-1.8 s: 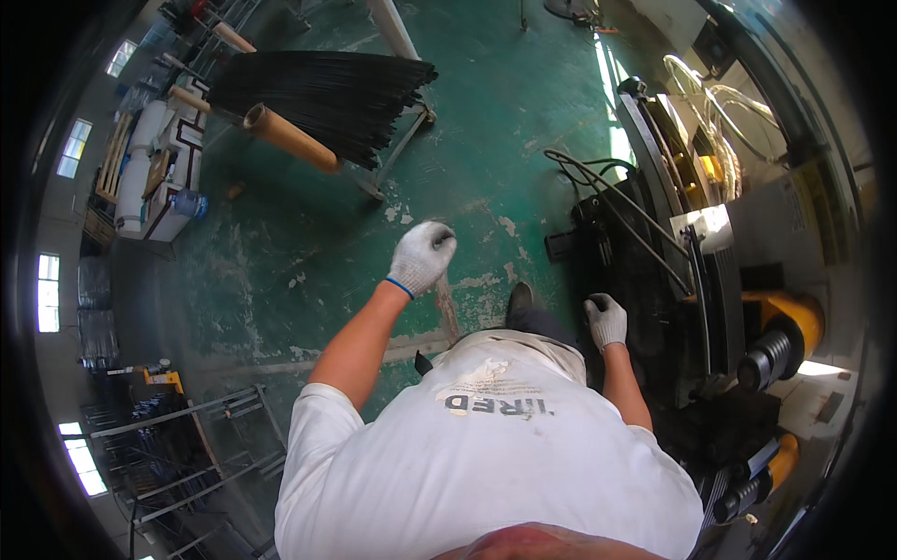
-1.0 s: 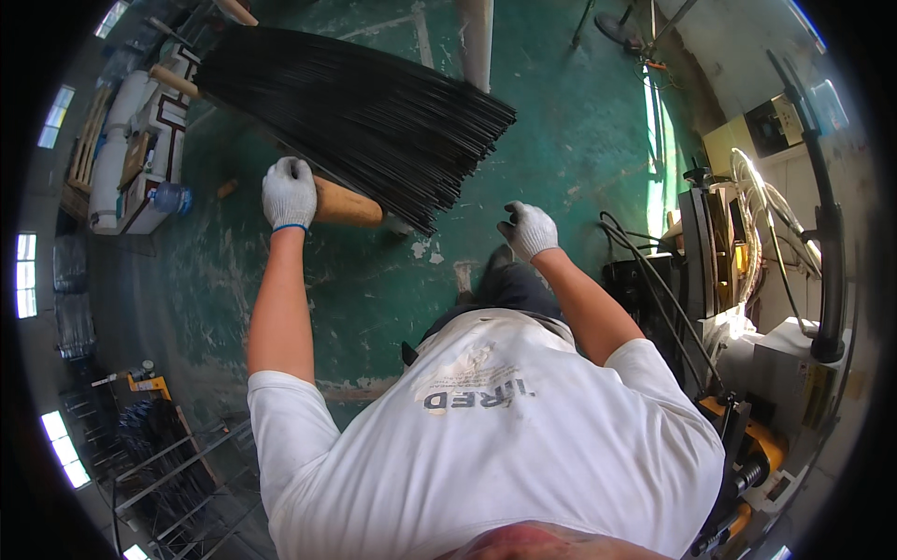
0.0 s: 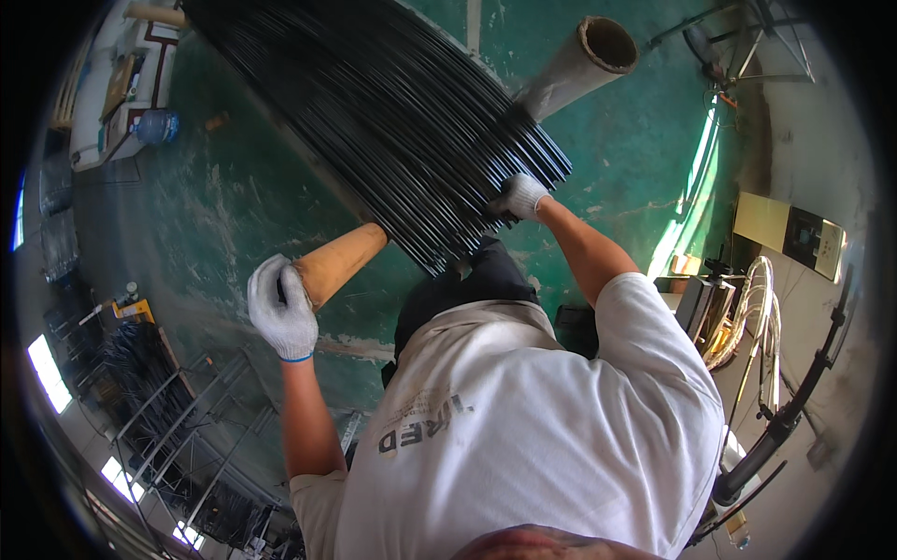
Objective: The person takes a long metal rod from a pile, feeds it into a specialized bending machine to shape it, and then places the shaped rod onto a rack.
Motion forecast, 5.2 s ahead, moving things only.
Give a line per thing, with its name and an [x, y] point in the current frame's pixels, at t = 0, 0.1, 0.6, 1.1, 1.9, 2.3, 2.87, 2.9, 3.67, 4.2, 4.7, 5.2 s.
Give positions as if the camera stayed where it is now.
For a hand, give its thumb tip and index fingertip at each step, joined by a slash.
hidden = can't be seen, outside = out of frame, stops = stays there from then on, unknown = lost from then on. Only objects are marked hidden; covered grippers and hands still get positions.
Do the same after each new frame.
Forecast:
bunch of black metal rods: hidden hidden hidden [368, 131] [456, 313] [508, 432] [587, 494] [589, 497] [619, 507] stops
left hand: [286, 271]/[283, 264] [286, 270]/[282, 263] [286, 270]/[283, 262] [350, 277]/[341, 266] [432, 233]/[431, 242] [424, 349]/[441, 349] [634, 483]/[639, 478] [643, 480]/[647, 475] [695, 425]/[688, 428] [699, 420]/[699, 421] [688, 435]/[684, 432] [695, 424]/[692, 425]
right hand: [493, 206]/[503, 201] [486, 207]/[493, 206] [474, 192]/[464, 202] [487, 231]/[505, 225] [547, 443]/[552, 445] [552, 469]/[554, 472] [567, 502]/[568, 501] [568, 506]/[569, 505] [610, 525]/[610, 518] [608, 512]/[609, 512] [615, 518]/[617, 513] [606, 513]/[612, 512]

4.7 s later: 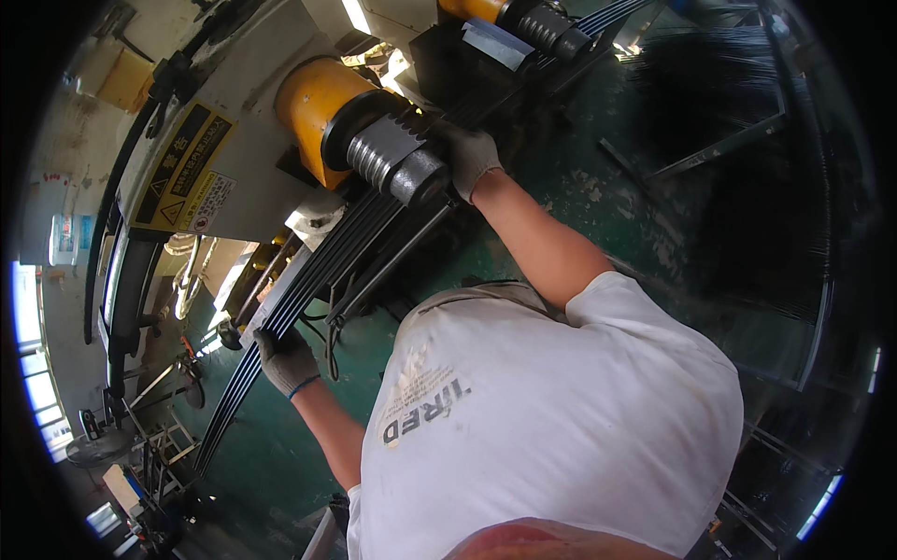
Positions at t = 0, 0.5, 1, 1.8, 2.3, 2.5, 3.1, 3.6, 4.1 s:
bunch of black metal rods: [428, 147] [426, 158] [416, 178] [388, 198] [362, 236] [353, 247] [347, 251] [409, 189] [419, 149]
left hand: [252, 338]/[259, 322] [245, 350]/[250, 336] [280, 306]/[295, 285] [254, 413]/[258, 387] [219, 451]/[219, 437] [218, 446]/[219, 436] [216, 442]/[211, 434] [215, 449]/[212, 435] [259, 429]/[265, 416]
right hand: [429, 127]/[426, 117] [455, 116]/[445, 105] [447, 136]/[440, 112] [458, 95]/[456, 88] [499, 205]/[517, 201] [525, 233]/[525, 239] [512, 257]/[517, 265] [473, 276]/[487, 273] [513, 299]/[520, 301]

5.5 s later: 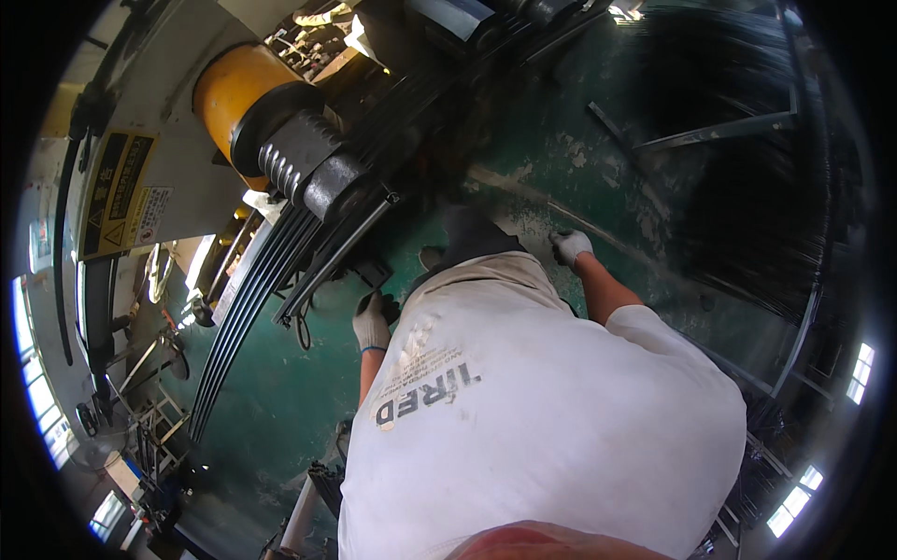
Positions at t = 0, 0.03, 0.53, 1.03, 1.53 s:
bunch of black metal rods: [381, 129] [381, 129] [381, 129] [381, 129] [382, 90]
left hand: [376, 293]/[378, 290] [379, 292]/[381, 289] [356, 284]/[364, 277] [279, 328]/[283, 308] [197, 368]/[201, 333]
right hand: [548, 233]/[552, 244] [550, 233]/[552, 243] [534, 199]/[539, 206] [548, 149]/[549, 153] [647, 10]/[641, 13]

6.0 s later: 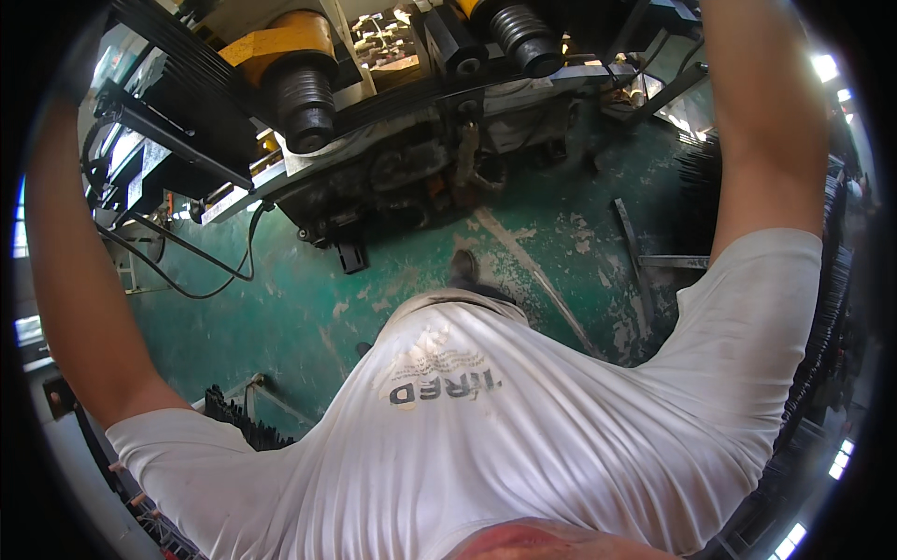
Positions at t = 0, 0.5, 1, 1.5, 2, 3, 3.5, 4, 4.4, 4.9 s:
bunch of black metal rods: [421, 95] [427, 308] [433, 339] [427, 326] [427, 307] [429, 312] [429, 316] stops
right hand: outside/[616, 2] [648, 43]/[674, 53] [495, 265]/[502, 259] [478, 292]/[487, 287] [474, 316]/[480, 310] [481, 320]/[485, 312] [481, 313]/[488, 306] [481, 313]/[487, 305] [480, 318]/[486, 309] [484, 321]/[488, 313]

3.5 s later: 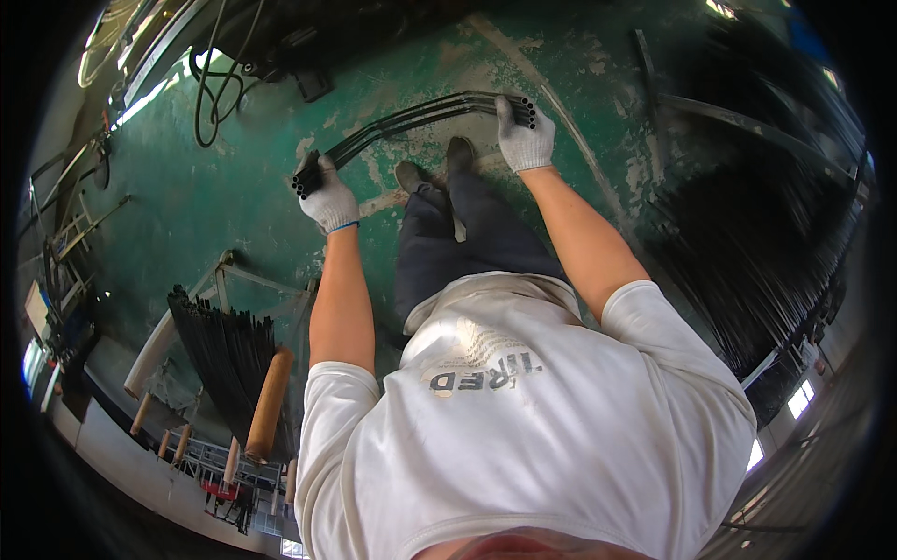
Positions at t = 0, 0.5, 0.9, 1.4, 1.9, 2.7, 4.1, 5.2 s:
bunch of black metal rods: [423, 112] [416, 116] [418, 114] [424, 117] [421, 127] [416, 134] [414, 115] [411, 124]
left hand: [324, 159]/[314, 154] [317, 163]/[309, 153] [312, 167]/[303, 156] [320, 174]/[313, 165] [327, 168]/[319, 158] [336, 174]/[328, 164] [315, 159]/[307, 153] [314, 159]/[308, 153]
right hand: [499, 106]/[507, 98] [499, 106]/[505, 97] [498, 112]/[505, 101] [505, 116]/[509, 106] [505, 110]/[505, 102] [506, 122]/[509, 116] [493, 108]/[494, 99] [489, 102]/[491, 94]

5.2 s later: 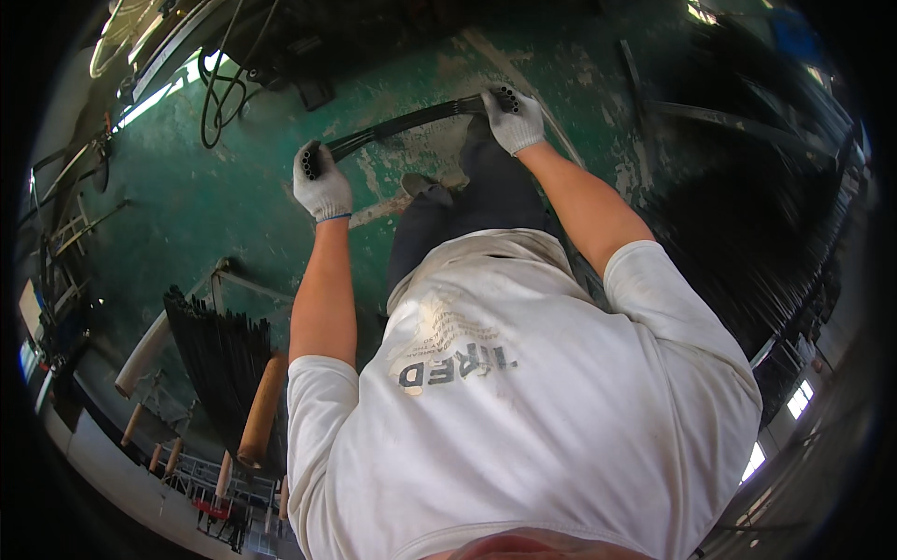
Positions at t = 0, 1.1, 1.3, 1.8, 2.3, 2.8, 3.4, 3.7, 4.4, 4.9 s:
left hand: [321, 149]/[316, 143] [319, 161]/[315, 155] [325, 159]/[321, 154] [324, 148]/[320, 142] [329, 154]/[325, 148] [332, 151]/[326, 144] [327, 150]/[322, 146] [324, 146]/[319, 142] [319, 138]/[314, 132] [317, 132]/[315, 125]

